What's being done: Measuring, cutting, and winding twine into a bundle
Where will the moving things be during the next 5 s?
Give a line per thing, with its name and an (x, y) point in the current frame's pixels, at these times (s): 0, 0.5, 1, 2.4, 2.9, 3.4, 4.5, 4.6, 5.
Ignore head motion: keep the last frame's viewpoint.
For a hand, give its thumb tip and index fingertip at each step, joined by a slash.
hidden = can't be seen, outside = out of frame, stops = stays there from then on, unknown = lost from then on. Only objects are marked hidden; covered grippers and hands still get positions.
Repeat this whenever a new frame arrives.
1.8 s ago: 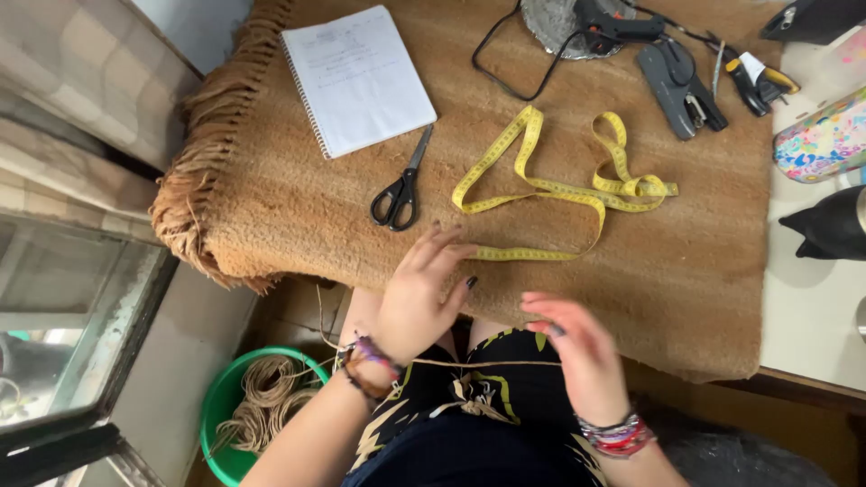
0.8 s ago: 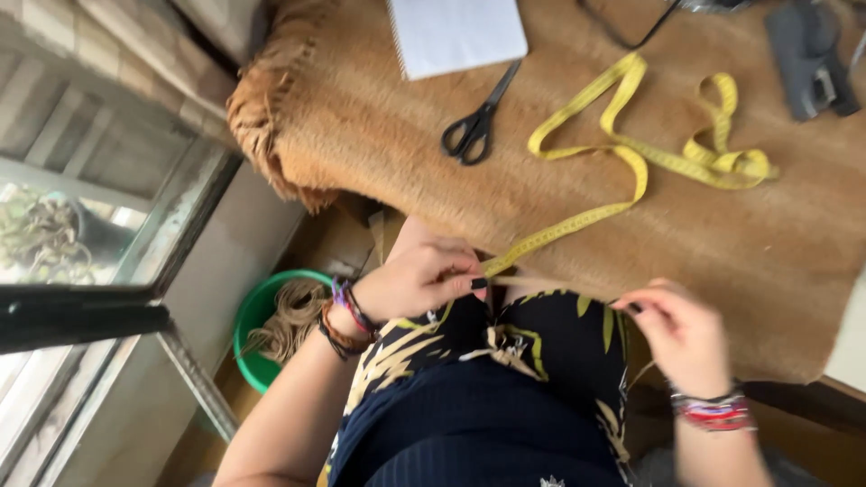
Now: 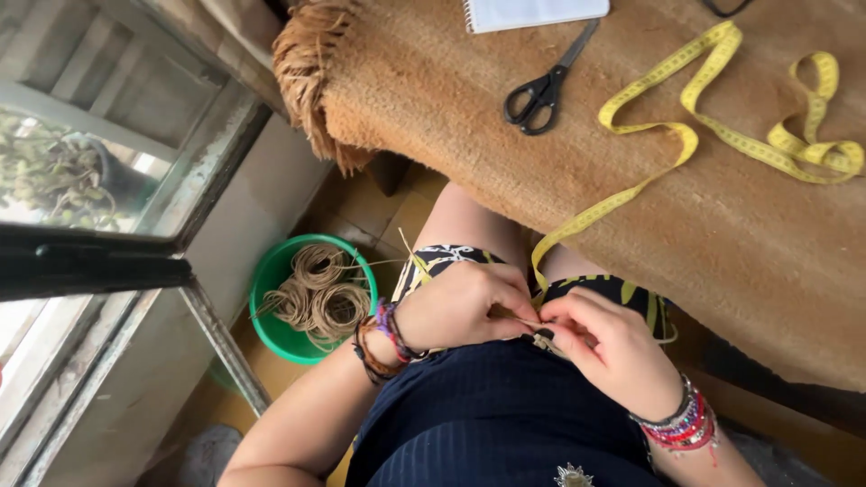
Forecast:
yellow measuring tape: (687, 119) (695, 117) (712, 99) (709, 202) (666, 186) (660, 226) (675, 229) (662, 224) (662, 215)
length of beige twine: (533, 325) (565, 308) (590, 283) (585, 185) (646, 244) (608, 186) (653, 199) (641, 193) (635, 175)
left hand: (532, 333)/(540, 328) (544, 315)/(565, 306) (579, 300)/(589, 290) (458, 122)/(465, 138) (644, 256)/(643, 251) (491, 130)/(492, 130) (574, 193)/(588, 187) (547, 171)/(543, 171) (514, 140)/(503, 150)
right hand: (555, 328)/(545, 323) (610, 324)/(595, 321) (642, 281)/(621, 301) (737, 289)/(721, 285) (643, 277)/(635, 276) (734, 277)/(721, 275) (721, 250)/(707, 231) (742, 256)/(723, 240) (752, 254)/(718, 237)

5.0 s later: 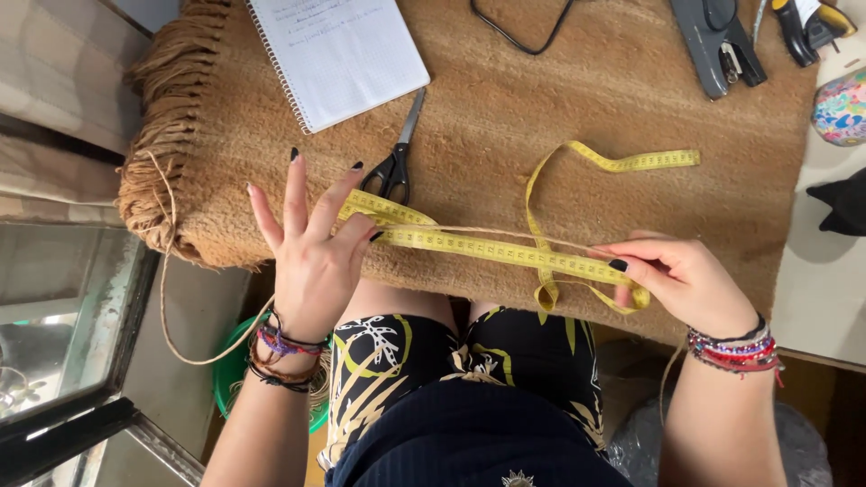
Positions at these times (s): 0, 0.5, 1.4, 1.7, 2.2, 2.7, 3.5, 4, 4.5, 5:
yellow measuring tape: (528, 256) (541, 238) (537, 269) (533, 259) (528, 248) (524, 258) (535, 248) (493, 233) stops
length of beige twine: (487, 231) (508, 222) (530, 258) (520, 247) (515, 243) (511, 246) (535, 235) (535, 297) (500, 324) (463, 303)
left hand: (372, 223)/(362, 238) (370, 212)/(358, 229) (511, 262)/(505, 267) (436, 249)/(431, 254) (458, 250)/(452, 253) (449, 248)/(438, 252) (510, 251)/(516, 215) (519, 298)/(534, 319) (501, 338)/(483, 295) (351, 266)/(366, 267)
right hand: (621, 265)/(591, 252) (678, 240)/(648, 223) (575, 270)/(554, 253) (626, 259)/(604, 253) (578, 278)/(556, 224) (592, 258)/(573, 254) (594, 248)/(575, 238) (545, 305)/(523, 315) (519, 324)/(492, 329) (582, 337)/(572, 322)

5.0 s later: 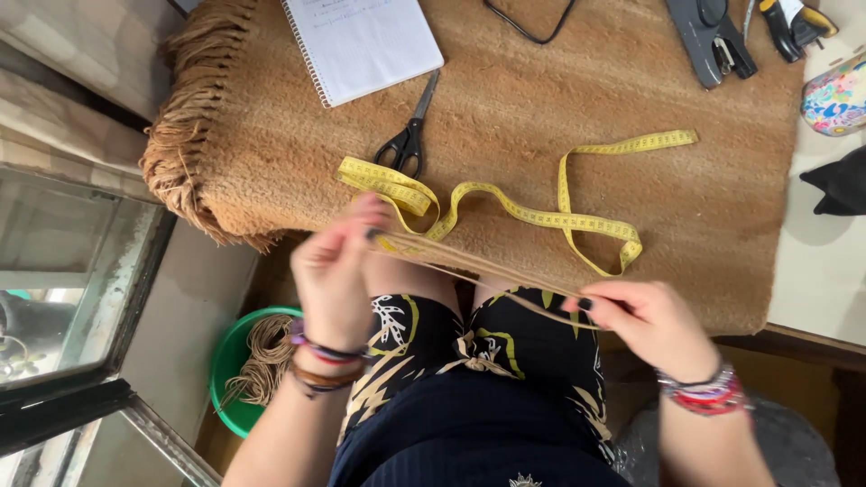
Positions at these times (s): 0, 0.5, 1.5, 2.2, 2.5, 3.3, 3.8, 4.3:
length of beige twine: (474, 265) (533, 319) (489, 266) (493, 260) (523, 266) (483, 246) (459, 234) (508, 256)
left hand: (371, 220)/(384, 221) (514, 323)/(518, 326) (368, 275)/(371, 267) (422, 266)/(417, 255) (507, 276)/(499, 278) (465, 214)/(490, 237) (331, 184)/(281, 151) (362, 259)/(393, 238)
right hand: (586, 305)/(576, 293) (543, 324)/(545, 330) (632, 290)/(622, 284) (588, 271)/(577, 265) (542, 261)/(529, 260) (502, 266)/(494, 223) (575, 279)/(565, 287) (650, 285)/(648, 299)

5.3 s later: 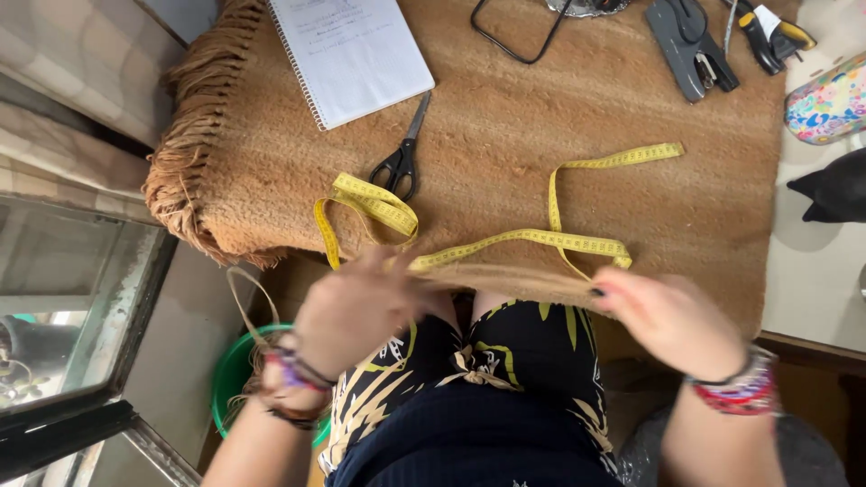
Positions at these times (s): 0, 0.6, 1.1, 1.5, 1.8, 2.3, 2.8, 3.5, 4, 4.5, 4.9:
yellow measuring tape: (501, 238) (501, 238) (501, 238) (501, 238) (480, 238) (490, 195) (533, 88) stops
length of beige twine: (501, 280) (498, 282) (511, 256) (482, 244) (388, 256) (319, 257) (422, 220) (506, 273) (494, 255) (528, 291) (497, 265)
left hand: (422, 297)/(419, 248) (461, 314)/(463, 245) (505, 268)/(515, 291) (487, 258)/(505, 282) (389, 258)/(407, 271) (325, 261)/(351, 276) (430, 233)/(448, 251) (489, 274)/(480, 201) (372, 262)/(391, 249) (497, 300)/(498, 301) (420, 295)/(417, 225)
right hand: (606, 297)/(595, 284) (567, 297)/(551, 289) (544, 251)/(527, 253) (528, 248)/(494, 226) (474, 273)/(461, 242) (501, 178)/(491, 188) (477, 267)/(454, 241) (545, 283)/(555, 291) (643, 281)/(658, 301) (566, 297)/(571, 301) (619, 290)/(609, 276)

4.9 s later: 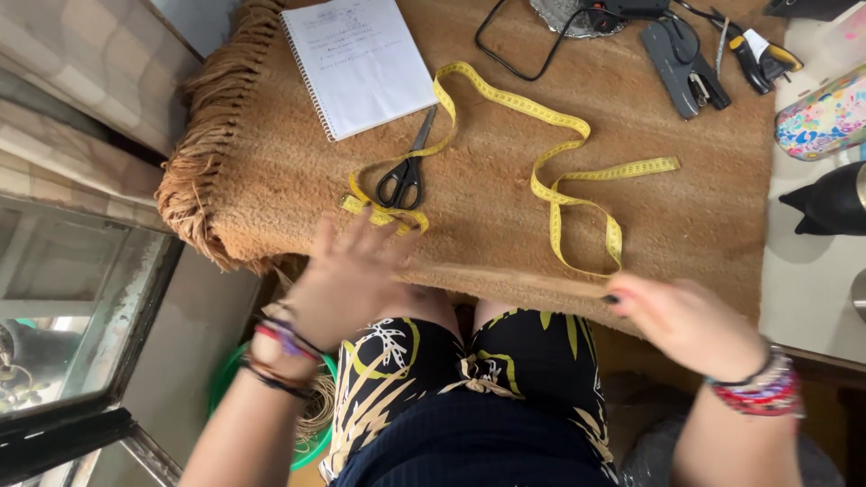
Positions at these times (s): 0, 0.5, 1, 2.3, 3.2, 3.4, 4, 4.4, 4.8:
length of beige twine: (501, 279) (528, 294) (518, 263) (528, 320) (503, 269) (486, 263) (505, 275) (479, 295) (383, 246)
left hand: (426, 308)/(423, 239) (462, 300)/(475, 287) (510, 278)/(505, 289) (541, 336)/(518, 304) (417, 276)/(432, 272) (353, 259)/(346, 258) (418, 276)/(427, 270) (482, 326)/(483, 247) (361, 268)/(356, 263)
right hand: (620, 303)/(610, 290) (591, 302)/(589, 297) (560, 258)/(543, 253) (531, 322)/(543, 333) (588, 291)/(579, 274) (626, 300)/(621, 297) (606, 301)/(584, 279) (495, 299)/(472, 286) (439, 200)/(416, 193)

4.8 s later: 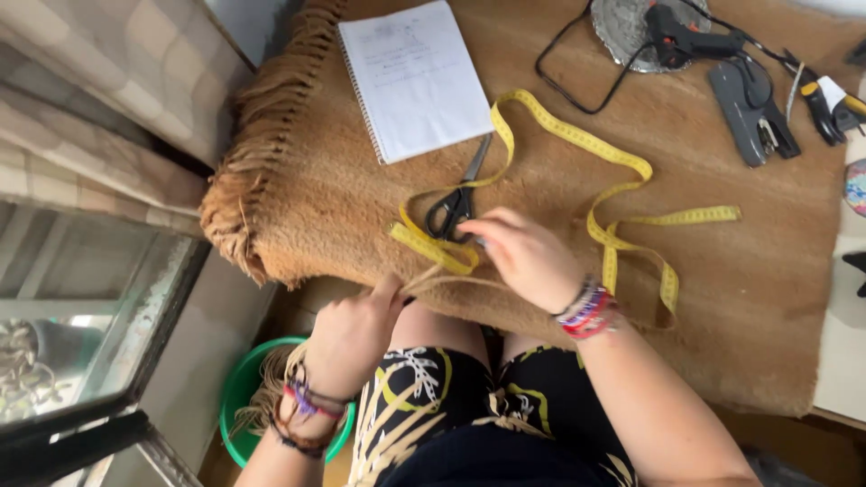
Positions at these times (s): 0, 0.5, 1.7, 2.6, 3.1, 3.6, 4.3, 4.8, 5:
black-handled scissors: (461, 195) (500, 197) (554, 333) (567, 250) (556, 246) stops
length of beige twine: (422, 281) (442, 287) (513, 326) (490, 316) (490, 306) (480, 325) (487, 337) (529, 337) (529, 334)
loose beige twine strand: hidden hidden hidden (604, 350) (553, 303) (540, 289) (532, 308) (540, 374) (547, 375)
left hand: (399, 304)/(393, 297) (429, 297)/(414, 296) (499, 340)/(483, 335) (489, 333)/(480, 361) (487, 326)/(477, 351) (482, 355)/(472, 316) (506, 348)/(514, 366) (543, 351)/(561, 332) (544, 346)/(564, 342)
right hand: (488, 242)/(463, 232) (509, 236)/(514, 235) (546, 382)/(537, 352) (578, 276)/(586, 249) (566, 332)/(546, 329) (513, 323)/(510, 315) (548, 346)/(530, 350) (551, 374)/(527, 379) (558, 377)/(527, 379)

